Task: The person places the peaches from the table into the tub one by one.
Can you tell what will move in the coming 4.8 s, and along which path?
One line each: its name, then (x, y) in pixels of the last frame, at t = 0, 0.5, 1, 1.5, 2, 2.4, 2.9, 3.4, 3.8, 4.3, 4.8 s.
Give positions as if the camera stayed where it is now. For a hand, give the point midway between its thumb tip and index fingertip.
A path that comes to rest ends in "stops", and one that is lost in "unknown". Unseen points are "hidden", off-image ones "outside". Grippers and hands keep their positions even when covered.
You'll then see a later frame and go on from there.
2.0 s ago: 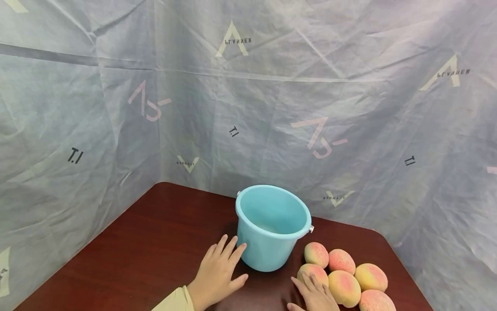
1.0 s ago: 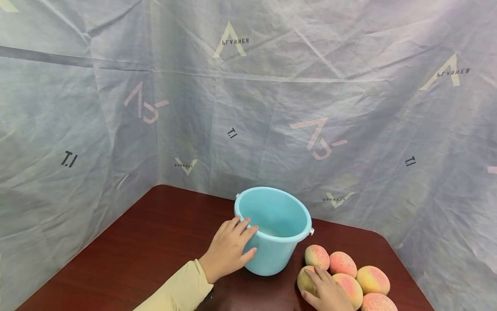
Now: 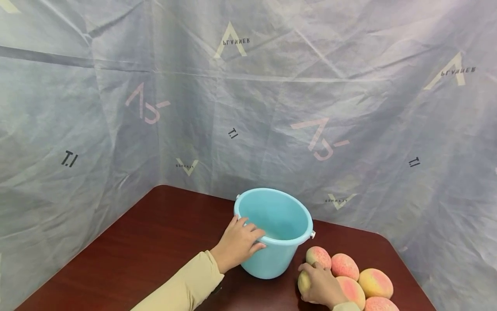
light blue plastic bucket: (273, 232) (271, 241) stops
left hand: (266, 243) (262, 253) (262, 253) (259, 254) (266, 256) stops

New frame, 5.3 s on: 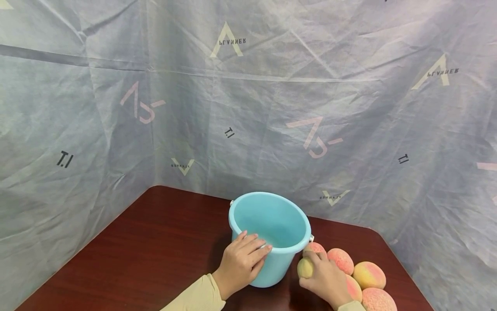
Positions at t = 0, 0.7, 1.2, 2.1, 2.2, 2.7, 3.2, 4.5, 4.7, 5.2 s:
yellow-pink peach: (313, 271) (316, 263) (323, 258) (329, 249) (329, 248) (327, 243) (325, 239) (315, 230) (313, 229) (308, 225)
right hand: (303, 267) (308, 258) (317, 255) (325, 246) (325, 245) (322, 239) (318, 235) (308, 227) (306, 226) (302, 222)

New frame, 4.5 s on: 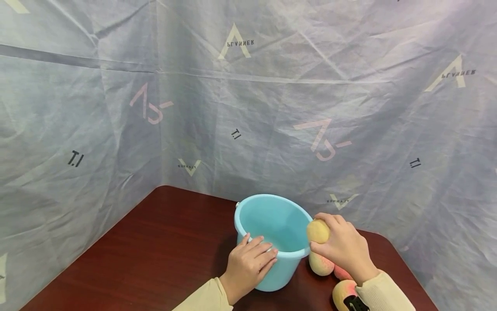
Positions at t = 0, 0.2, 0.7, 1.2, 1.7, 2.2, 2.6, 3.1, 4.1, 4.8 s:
yellow-pink peach: (322, 235) (320, 233) (316, 229) (310, 227) (305, 224) (302, 222) (295, 221) (289, 223) (282, 226) (280, 221)
right hand: (315, 231) (313, 230) (309, 226) (302, 223) (298, 220) (294, 218) (287, 218) (281, 221) (270, 227) (268, 223)

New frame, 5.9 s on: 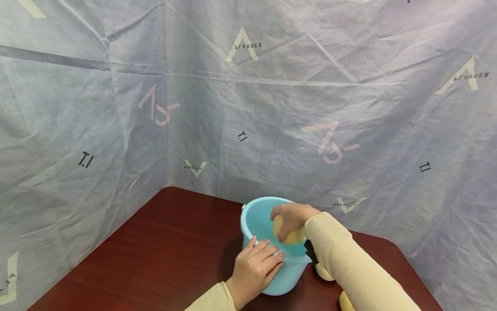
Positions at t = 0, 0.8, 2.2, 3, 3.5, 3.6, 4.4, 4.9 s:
right hand: (277, 233) (277, 229) (299, 231) (320, 236) (326, 242) (328, 243) (327, 267) (322, 281)

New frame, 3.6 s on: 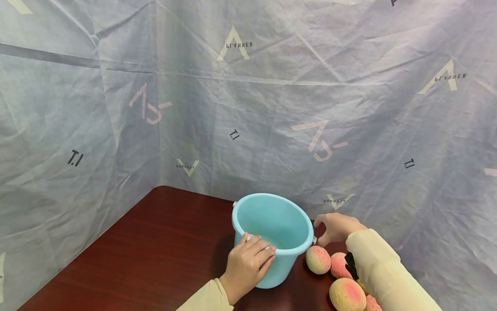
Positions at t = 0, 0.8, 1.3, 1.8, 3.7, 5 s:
right hand: (318, 238) (317, 260) (312, 274) (321, 279) unknown

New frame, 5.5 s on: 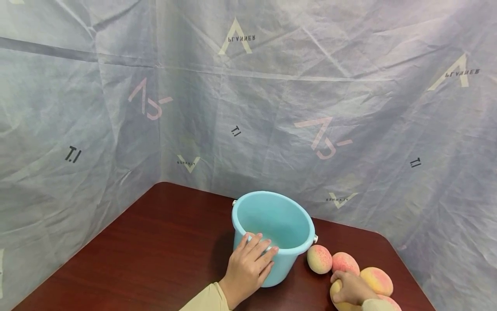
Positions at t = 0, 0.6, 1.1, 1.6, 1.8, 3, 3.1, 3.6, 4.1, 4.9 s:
yellow-pink peach: (348, 294) (347, 293) (347, 293) (347, 295) (347, 295) (349, 279) (348, 273) (346, 252) (344, 245) (347, 243)
right hand: (335, 291) (335, 291) (336, 291) (336, 291) (338, 295) (339, 277) (339, 272) (336, 253) (333, 246) (335, 242)

